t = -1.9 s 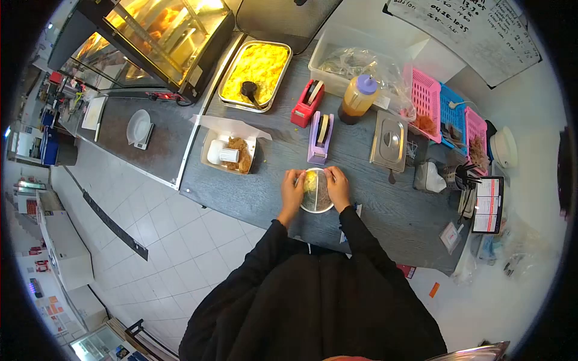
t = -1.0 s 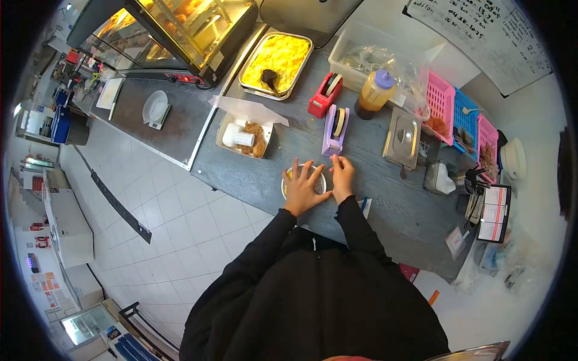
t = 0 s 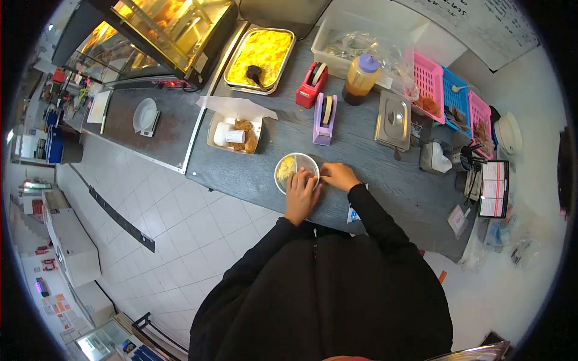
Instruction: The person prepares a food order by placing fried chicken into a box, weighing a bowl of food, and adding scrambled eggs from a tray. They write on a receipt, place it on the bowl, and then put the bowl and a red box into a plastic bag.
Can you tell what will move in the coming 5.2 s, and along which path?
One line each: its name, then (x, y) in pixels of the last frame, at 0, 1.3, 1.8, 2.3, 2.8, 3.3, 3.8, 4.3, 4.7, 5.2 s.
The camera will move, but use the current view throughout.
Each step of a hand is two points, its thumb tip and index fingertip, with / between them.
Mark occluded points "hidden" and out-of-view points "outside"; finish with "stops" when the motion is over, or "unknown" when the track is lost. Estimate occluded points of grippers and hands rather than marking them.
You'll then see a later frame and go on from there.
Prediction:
blue paper bowl with clear lid: (297, 174) (297, 175) (297, 175) (297, 175) (297, 175) (297, 175) (295, 178) (302, 175) (321, 181) (412, 203)
white paper receipt: (353, 213) (298, 176) (296, 171) (295, 171) (295, 171) (295, 171) (294, 172) (301, 175) (322, 178) (416, 201)
left hand: (321, 188)/(315, 178) (302, 189)/(296, 177) (299, 191)/(294, 174) (299, 191)/(293, 174) (298, 191)/(293, 174) (296, 190)/(290, 172) (294, 190)/(271, 156) (284, 179)/(283, 174) (275, 175)/(278, 172) (235, 137)/(226, 140)
right hand: (322, 175)/(325, 171) (308, 178)/(313, 177) (325, 129)/(323, 133) (317, 152)/(316, 155) (315, 165)/(324, 158) (328, 143)/(327, 143) (288, 179)/(292, 174) (302, 185)/(316, 154) (316, 203)/(315, 165) (402, 212)/(425, 191)

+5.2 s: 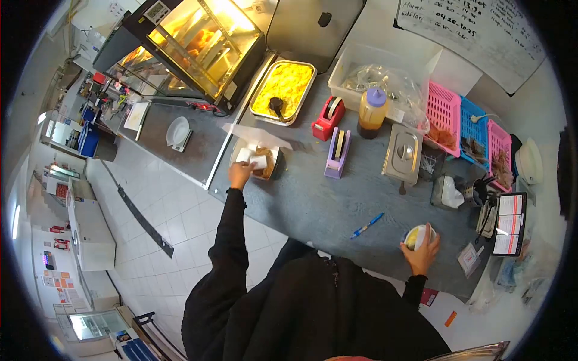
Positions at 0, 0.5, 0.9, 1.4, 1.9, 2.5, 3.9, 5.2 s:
white paper receipt: (257, 162) (196, 117) (190, 97) (197, 87) (204, 86) (242, 88) (394, 163) (162, 164)
brown sauce sachet: hidden hidden hidden hidden hidden hidden (516, 156) (245, 145)
left hand: (254, 162)/(246, 164) (196, 115)/(199, 102) (189, 106)/(195, 89) (197, 109)/(202, 80) (204, 113)/(211, 79) (244, 125)/(255, 87) (374, 181)/(374, 155) (193, 189)/(187, 157)
right hand: (405, 247)/(430, 227) (257, 128)/(260, 120) (205, 113)/(210, 114) (213, 105)/(217, 108) (224, 109)/(227, 111) (258, 122)/(264, 127) (524, 148)/(523, 149) (234, 162)/(234, 156)

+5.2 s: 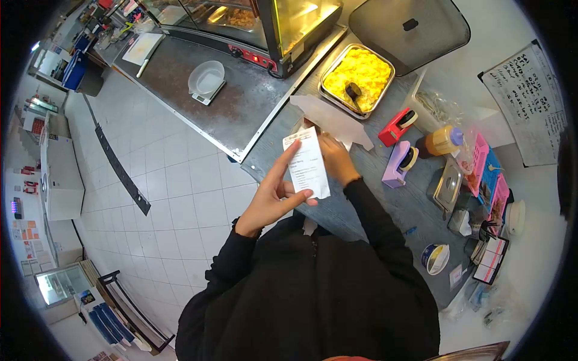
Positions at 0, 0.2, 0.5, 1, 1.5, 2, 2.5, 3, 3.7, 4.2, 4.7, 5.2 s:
white paper receipt: (307, 164) (334, 168) (388, 182) (379, 204) (384, 198) (384, 200) (384, 201) stops
red fried chicken takeaway box: (323, 133) (323, 133) (323, 133) (323, 133) (323, 133) (323, 133) (323, 133) (323, 133) (323, 163) (323, 174) (328, 178) (332, 180)
blue ballpoint pen: (410, 231) (410, 231) (410, 231) (415, 228) (389, 220) (391, 223) (390, 224) (381, 210) (376, 207) stops
left hand: (308, 195)/(299, 143) (329, 203)/(327, 143) (375, 213)/(383, 157) (369, 216)/(379, 199) (377, 215)/(381, 193) (378, 216)/(381, 193) unknown
right hand: (316, 151)/(317, 142) (374, 199)/(373, 189) (400, 240)/(399, 230) (413, 224)/(415, 220) (382, 213)/(386, 210) (384, 215)/(388, 213) (383, 216)/(388, 214) (387, 213)/(385, 204) (341, 206)/(344, 177) (343, 176)/(351, 177) (354, 185)/(360, 177) (352, 164)/(357, 165)

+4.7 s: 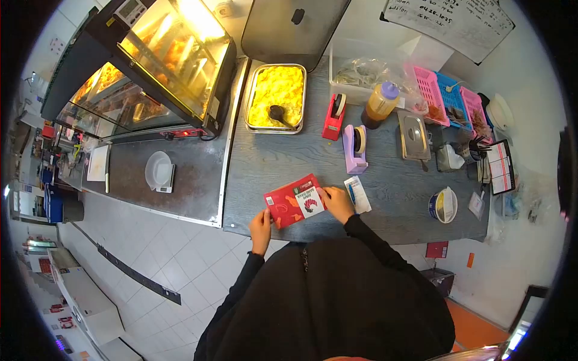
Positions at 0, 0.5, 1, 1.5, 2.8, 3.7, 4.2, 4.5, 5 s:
white paper receipt: (358, 195) (358, 195) (358, 195) (358, 195) (321, 199) stops
red fried chicken takeaway box: (295, 201) (298, 201) (301, 200) (319, 203) stops
left hand: (267, 212)/(269, 209) (277, 189)/(274, 194) (277, 189)/(272, 189) (302, 206)/(298, 206) (317, 206)/(309, 194) (315, 210)/(315, 199) (316, 211)/(314, 198) (314, 209)/(315, 186) (313, 208)/(315, 172)
right hand: (320, 194)/(322, 184) (307, 178)/(312, 176) (367, 165)/(364, 166) (317, 181)/(315, 185) (327, 207)/(338, 202) (355, 171)/(352, 174) (315, 180)/(318, 179) (326, 178)/(342, 164) (367, 164)/(374, 160)

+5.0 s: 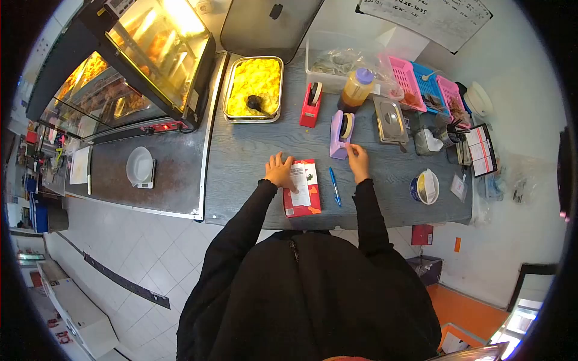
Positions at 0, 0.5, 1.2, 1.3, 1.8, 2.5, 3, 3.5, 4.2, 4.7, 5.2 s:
white paper receipt: (299, 185) (299, 185) (300, 183) (300, 184) (307, 180) (384, 177) stops
red fried chicken takeaway box: (302, 188) (300, 187) (300, 187) (301, 186) (306, 185) (380, 184) (386, 182) stops
left hand: (294, 194)/(293, 158) (296, 208)/(296, 187) (303, 207)/(297, 185) (307, 205)/(297, 185) (319, 198)/(291, 180) (385, 186)/(372, 175) (487, 185)/(489, 177) (494, 218)/(494, 212) (490, 219)/(491, 216) (491, 220)/(493, 217) (487, 219)/(488, 210)
right hand: (345, 148)/(352, 144) (342, 157)/(342, 158) (305, 204)/(316, 207) (314, 215)/(325, 217) (410, 257)/(410, 264) (479, 218)/(479, 218) (485, 213)/(487, 212) (495, 215)/(493, 218) (491, 213)/(490, 213) (483, 210)/(483, 203) (491, 207)/(490, 202)

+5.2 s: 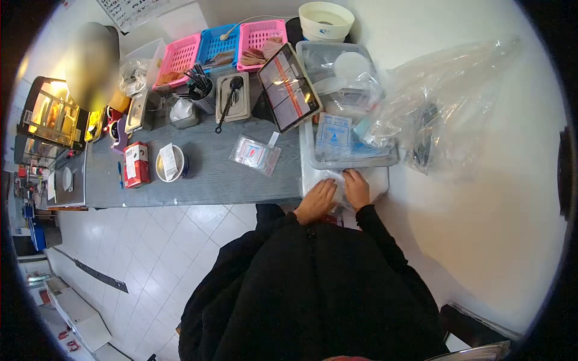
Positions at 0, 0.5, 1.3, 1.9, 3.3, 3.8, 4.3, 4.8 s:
clear plastic carrier bag: (341, 191) (343, 196) (342, 195) (350, 189) (388, 222) (359, 191) (346, 190) (350, 194)
left hand: (337, 202)/(335, 187) (332, 209)/(337, 202) (341, 205)/(340, 180) (345, 196)/(337, 172) (346, 175)/(349, 168) (340, 188)/(340, 182) (336, 166)/(347, 168) (343, 177)/(345, 175)
right hand: (347, 179)/(342, 172) (343, 185)/(342, 178) (346, 175)/(345, 172) (370, 196)/(367, 198) (472, 278)/(464, 283) (344, 190)/(349, 182) (353, 198)/(357, 190) (355, 222)/(363, 225)

